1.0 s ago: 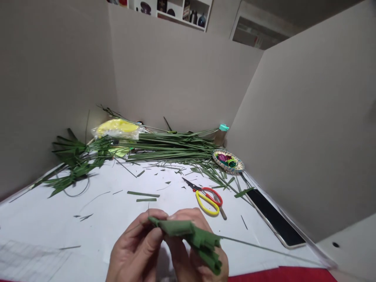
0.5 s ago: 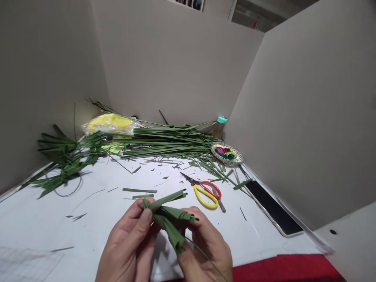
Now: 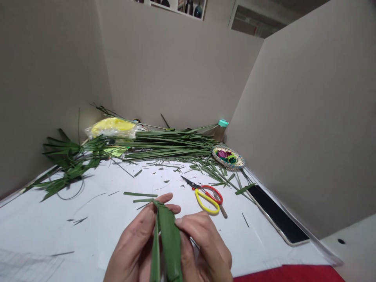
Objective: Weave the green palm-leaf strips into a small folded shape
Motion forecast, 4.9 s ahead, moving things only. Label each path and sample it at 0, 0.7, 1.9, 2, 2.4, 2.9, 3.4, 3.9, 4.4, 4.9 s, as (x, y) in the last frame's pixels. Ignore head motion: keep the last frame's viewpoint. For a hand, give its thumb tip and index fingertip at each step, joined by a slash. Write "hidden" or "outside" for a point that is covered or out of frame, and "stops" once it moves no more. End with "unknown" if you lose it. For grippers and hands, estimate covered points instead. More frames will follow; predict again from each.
folded green palm-leaf weaving: (167, 233) (161, 223) (170, 191) (170, 191) (178, 197) (182, 193) (179, 194) (182, 200) (182, 200) (180, 205)
right hand: (184, 232)/(174, 230) (155, 242)/(154, 208) (186, 179)/(178, 186) (184, 183)/(180, 190) (183, 186)/(188, 196) (183, 183)/(188, 196) (184, 186)/(188, 197) (181, 200)/(181, 200) (184, 196)/(184, 205) (182, 199)/(180, 206)

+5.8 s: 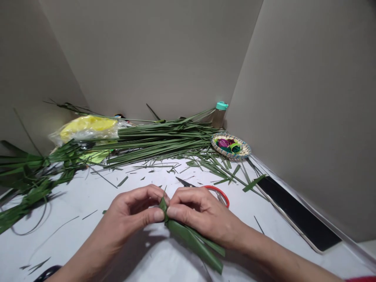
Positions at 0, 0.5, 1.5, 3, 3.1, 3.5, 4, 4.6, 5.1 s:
folded green palm-leaf weaving: (176, 227) (168, 208) (172, 206) (171, 199) (170, 198) (169, 202) (164, 201) (166, 196) (167, 202)
left hand: (168, 208)/(166, 207) (166, 206)/(163, 215) (162, 205)/(156, 224) (170, 201)/(167, 190) (170, 201)/(169, 191) (173, 208)/(170, 209) (170, 207)/(173, 188) (161, 193)/(160, 195) (166, 198)/(153, 217)
right hand: (164, 215)/(170, 223) (166, 222)/(177, 224) (172, 213)/(189, 218) (169, 202)/(170, 203) (174, 201)/(168, 204) (177, 208)/(165, 208) (172, 205)/(166, 215) (179, 200)/(169, 196) (183, 195)/(171, 191)

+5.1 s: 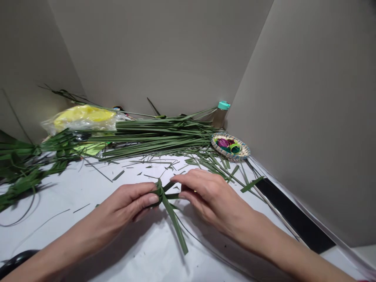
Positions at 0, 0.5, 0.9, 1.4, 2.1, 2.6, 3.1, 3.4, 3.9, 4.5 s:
folded green palm-leaf weaving: (164, 198) (164, 209) (166, 202) (165, 198) (161, 194) (171, 196) (171, 206) (170, 209) (170, 214) (174, 209)
left hand: (163, 194)/(148, 213) (165, 198)/(159, 221) (165, 196)/(151, 221) (166, 203)/(161, 223) (163, 197)/(154, 219) (169, 201)/(159, 222) (175, 217)/(169, 229) (173, 219)/(168, 235) (170, 223)/(163, 241) (170, 213)/(156, 238)
right hand: (181, 192)/(168, 187) (177, 196)/(167, 189) (186, 200)/(169, 189) (166, 203)/(157, 192) (166, 205)/(153, 189) (172, 197)/(169, 187) (175, 206)/(167, 203) (173, 208)/(164, 203) (172, 225)/(163, 231) (173, 214)/(173, 221)

